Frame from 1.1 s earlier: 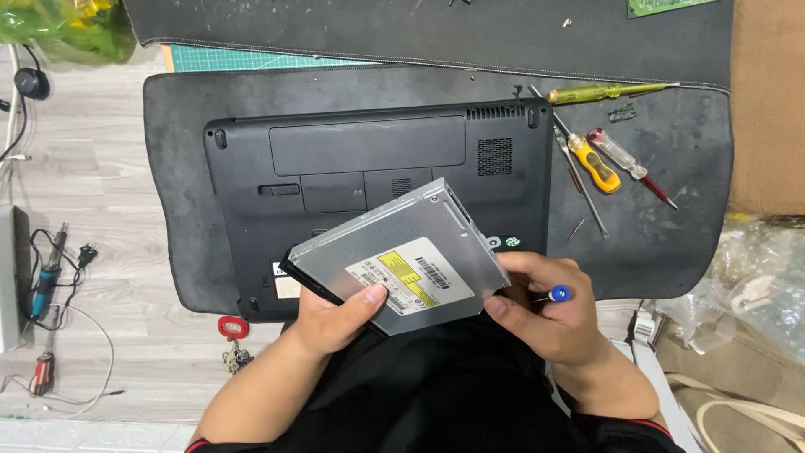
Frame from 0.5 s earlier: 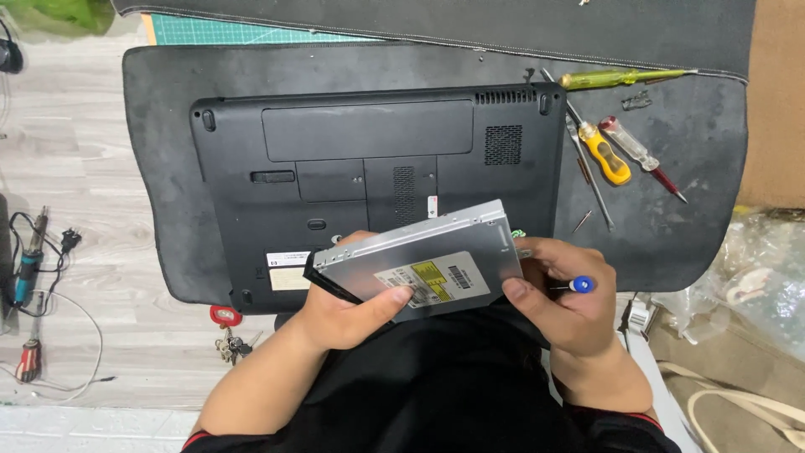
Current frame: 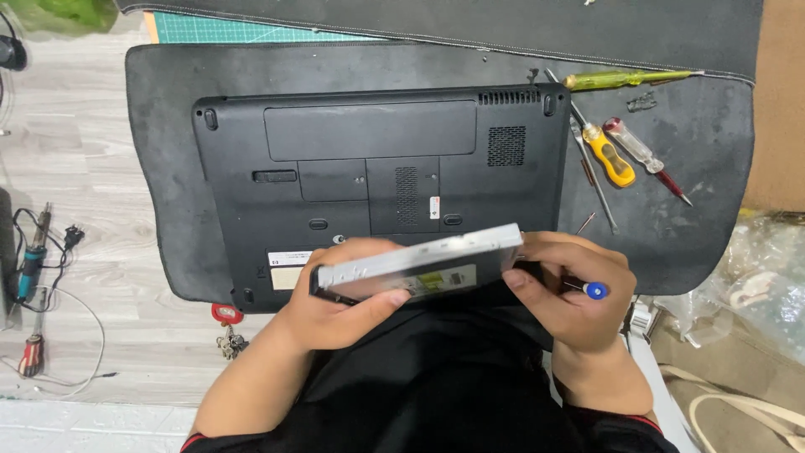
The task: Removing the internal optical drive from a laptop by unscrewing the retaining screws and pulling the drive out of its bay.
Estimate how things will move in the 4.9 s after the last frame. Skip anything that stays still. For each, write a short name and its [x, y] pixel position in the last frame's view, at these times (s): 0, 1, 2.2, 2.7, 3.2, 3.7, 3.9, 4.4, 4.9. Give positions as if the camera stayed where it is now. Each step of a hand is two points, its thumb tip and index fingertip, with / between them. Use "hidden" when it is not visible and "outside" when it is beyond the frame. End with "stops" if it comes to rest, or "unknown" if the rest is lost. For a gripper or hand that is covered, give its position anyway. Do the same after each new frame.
silver optical drive: [421, 267] [393, 191] [383, 203] stops
small black screwdriver with blue cap: [581, 288] [627, 250] [482, 251] [479, 249] [465, 251] [466, 257] [466, 259] [453, 249] [470, 239]
left hand: [403, 293]/[404, 253] [385, 231]/[331, 140] [437, 289]/[425, 249] [438, 291]/[425, 247] stops
right hand: [505, 266]/[521, 255] [675, 262]/[627, 242] [479, 256]/[500, 247] [477, 254]/[500, 250] [477, 247]/[452, 264] [466, 253]/[446, 251] [478, 245]/[453, 248] [489, 246]/[450, 257] [482, 231]/[484, 228]

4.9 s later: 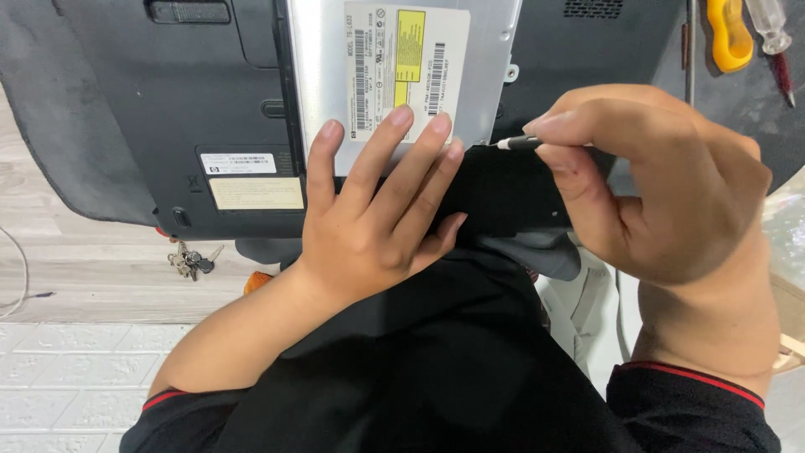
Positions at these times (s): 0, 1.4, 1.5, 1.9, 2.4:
small black screwdriver with blue cap: [535, 142] [536, 146] [528, 152] [514, 171] hidden
left hand: [460, 215]/[455, 148] [459, 216]/[453, 146] [461, 216]/[454, 147] [468, 229]/[459, 157] [470, 220]/[462, 164]
right hand: [559, 129]/[562, 124] [565, 146]/[565, 142] [556, 157]/[554, 151] [515, 168]/[523, 149] [580, 200]/[522, 213]

